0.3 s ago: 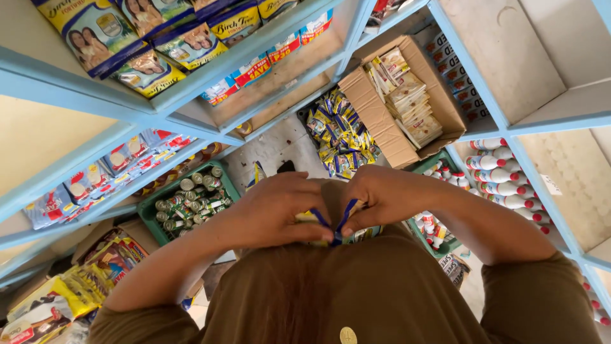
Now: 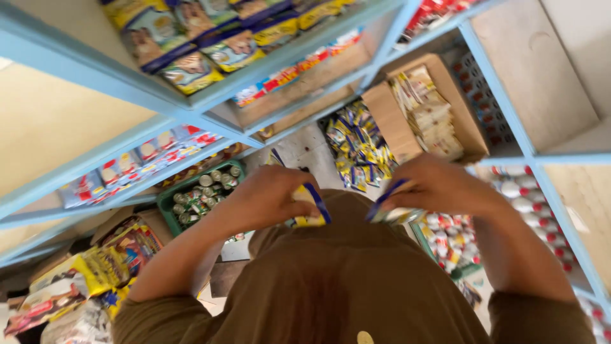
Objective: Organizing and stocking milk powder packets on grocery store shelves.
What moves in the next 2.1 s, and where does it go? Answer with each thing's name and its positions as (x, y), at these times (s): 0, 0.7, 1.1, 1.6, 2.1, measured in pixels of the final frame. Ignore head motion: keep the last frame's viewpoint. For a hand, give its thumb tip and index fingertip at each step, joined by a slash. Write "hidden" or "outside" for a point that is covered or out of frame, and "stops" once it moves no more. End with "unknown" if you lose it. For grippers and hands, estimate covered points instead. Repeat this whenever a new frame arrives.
yellow and blue Birch Tree milk powder packets: (308, 206) (140, 138) (120, 124) stops
yellow and blue Birch Tree milk powder packets: (392, 206) (372, 137) (345, 115) (362, 134) (396, 153)
left hand: (313, 216)/(311, 199) (92, 88)/(50, 81) (313, 157)/(298, 106) (352, 162)/(356, 153) (382, 166)/(388, 153)
right hand: (390, 205)/(389, 197) (389, 123)/(385, 124) (372, 97)/(363, 99) (384, 159)/(387, 143) (410, 167)/(442, 143)

